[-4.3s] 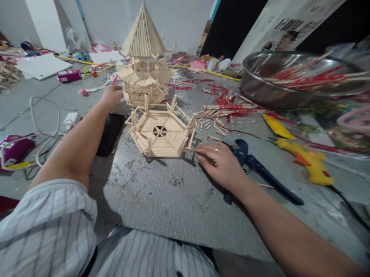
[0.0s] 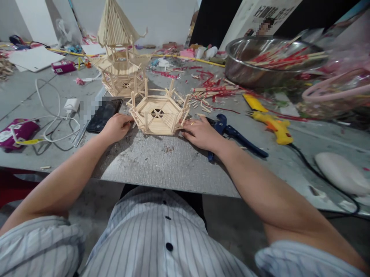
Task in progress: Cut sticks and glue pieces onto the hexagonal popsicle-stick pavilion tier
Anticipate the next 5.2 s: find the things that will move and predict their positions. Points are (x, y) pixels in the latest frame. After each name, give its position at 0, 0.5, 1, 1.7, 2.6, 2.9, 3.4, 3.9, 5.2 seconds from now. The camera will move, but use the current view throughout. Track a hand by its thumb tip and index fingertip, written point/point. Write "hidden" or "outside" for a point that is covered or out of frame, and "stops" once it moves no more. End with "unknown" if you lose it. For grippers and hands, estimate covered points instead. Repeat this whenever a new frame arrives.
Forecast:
left hand: (128, 125)/(136, 122) (127, 126)/(137, 122) (130, 127)/(140, 128) stops
right hand: (182, 132)/(176, 129) (182, 133)/(176, 130) (182, 133)/(176, 131) (182, 133)/(176, 130) (183, 131)/(178, 126) (190, 123)/(187, 121) (186, 123)/(179, 121) (185, 124)/(179, 122) (184, 126)/(178, 122)

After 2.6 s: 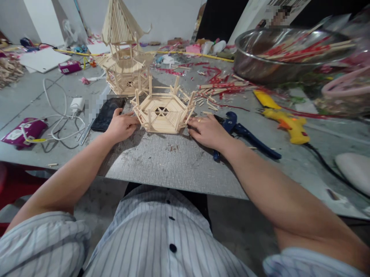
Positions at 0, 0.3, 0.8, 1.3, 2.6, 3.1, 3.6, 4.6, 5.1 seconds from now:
stick pavilion with pointed roof: (124, 54) (124, 54) (124, 54) (124, 54) (124, 54) (124, 54) (124, 54) (117, 50) (120, 51)
left hand: (132, 125)/(142, 126) (132, 124)/(142, 125) (134, 122)/(139, 123) (133, 123)/(140, 124) (132, 124)/(141, 125) (131, 116)/(130, 122) (130, 115)/(126, 126) (112, 75)/(109, 67) (114, 81)/(115, 81)
right hand: (188, 129)/(182, 124) (195, 121)/(192, 119) (191, 121)/(183, 119) (190, 122)/(184, 120) (189, 124)/(183, 120) (194, 117)/(187, 118) (193, 117)/(194, 126) (191, 120)/(186, 120) (190, 122)/(185, 122)

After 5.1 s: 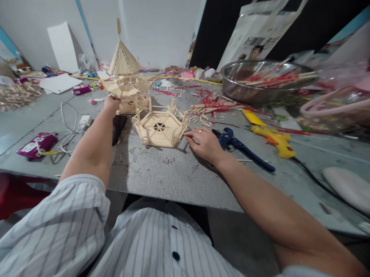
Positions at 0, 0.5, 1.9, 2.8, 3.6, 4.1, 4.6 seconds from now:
stick pavilion with pointed roof: (127, 80) (135, 76) (141, 81) stops
left hand: (121, 102)/(121, 101) (127, 94)/(127, 97) (135, 107)/(138, 103) unknown
right hand: (186, 137)/(182, 138) (186, 138)/(182, 138) (185, 140)/(182, 140) (182, 138)/(190, 146) (216, 113)/(212, 113) (214, 110)/(211, 108) (204, 105)/(200, 104)

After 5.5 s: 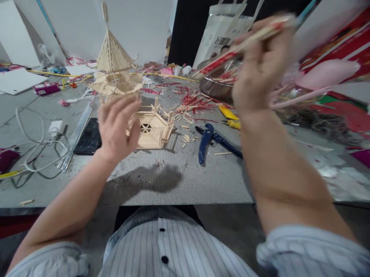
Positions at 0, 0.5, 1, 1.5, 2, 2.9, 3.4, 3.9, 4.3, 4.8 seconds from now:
bare wooden chopstick: (246, 46) (190, 127) (186, 130) (188, 129) (194, 123) (245, 105) (207, 116) (203, 119) (205, 118) (202, 119)
bare wooden chopstick: hidden hidden hidden hidden hidden (248, 107) (208, 119) (204, 121) (206, 120) hidden
chopstick pair in red wrapper: (243, 48) (187, 129) (179, 126) (181, 128) (181, 123) (178, 142) (176, 150) stops
red and clear chopstick wrapper: (240, 51) (187, 131) (185, 133) (187, 132) (184, 134) (189, 140) stops
left hand: (142, 122)/(144, 108) (175, 150)/(178, 150) (170, 146)/(169, 147) (169, 148)/(162, 153) (171, 145)/(165, 150) (173, 154)/(173, 148) (154, 131)/(154, 135) (112, 108)/(112, 107) (120, 105)/(117, 107) (111, 82)/(110, 88)
right hand: (253, 42)/(236, 36) (201, 114)/(194, 112) (197, 113)/(189, 125) (197, 113)/(191, 125) (193, 120)/(183, 130) (262, 96)/(243, 100) (206, 117)/(199, 114) (202, 120)/(195, 119) stops

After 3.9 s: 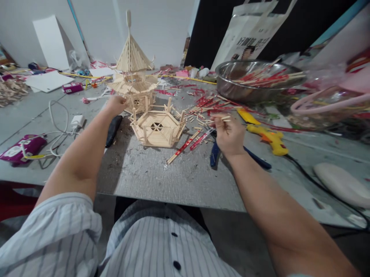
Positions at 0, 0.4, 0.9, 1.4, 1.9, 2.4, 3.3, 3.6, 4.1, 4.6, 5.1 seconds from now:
stick pavilion with pointed roof: (135, 78) (134, 78) (134, 71) (129, 79) (126, 78) (129, 79) (125, 79) stops
bare wooden chopstick: (219, 119) (221, 118) (217, 119) (212, 122) (210, 123) (210, 122) (243, 109) (295, 115) (217, 133) (205, 133) (199, 137)
bare wooden chopstick: (219, 121) (221, 120) hidden hidden hidden hidden (244, 106) (299, 111) (222, 132) (207, 135) (204, 135)
left hand: (127, 105)/(127, 105) (134, 103)/(131, 105) (128, 81)/(127, 87) (128, 69)/(120, 69) (126, 76)/(126, 69) (122, 72)/(116, 59) (135, 86)/(138, 64) (209, 181)/(211, 169) (196, 168)/(197, 161) (188, 162)/(190, 160) (189, 163)/(188, 161)
right hand: (216, 119)/(209, 119) (217, 119)/(211, 119) (215, 120)/(209, 120) (208, 123)/(202, 123) (207, 123)/(202, 123) (208, 123)/(202, 123) (249, 107)/(236, 107) (360, 81)/(306, 103) (228, 115)/(211, 126) (204, 117)/(205, 125) (200, 123)/(213, 121)

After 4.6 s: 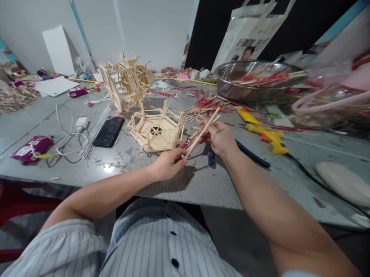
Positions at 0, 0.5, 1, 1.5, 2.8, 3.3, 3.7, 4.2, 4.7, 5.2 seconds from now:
blue pipe cutter: (238, 145) (238, 145) (238, 145) (238, 145) (238, 145) (238, 145) (238, 145) (218, 139) (230, 132) (225, 123)
bare wooden chopstick: (202, 132) (197, 136) (202, 131) (204, 131) (194, 144) (193, 145) (192, 146) (193, 146) (193, 144) (193, 134)
bare wooden chopstick: (203, 134) (202, 135) (200, 131) (191, 140) (187, 139) stops
left hand: (186, 161)/(187, 159) (187, 161)/(186, 159) (186, 159)/(190, 158) (184, 153)/(186, 157) (193, 162)/(187, 166) (191, 159)/(193, 163) (192, 160)/(190, 164) (190, 161)/(187, 164) (190, 158)/(186, 161) (187, 155)/(183, 161)
right hand: (201, 117)/(202, 125) (198, 123)/(210, 121) (201, 123)/(197, 120) (196, 131)/(196, 131) (194, 132)/(194, 136) (200, 121)/(199, 129) (217, 142)/(228, 148) (203, 144)/(216, 155) (215, 138)/(218, 144) (227, 133)/(228, 132)

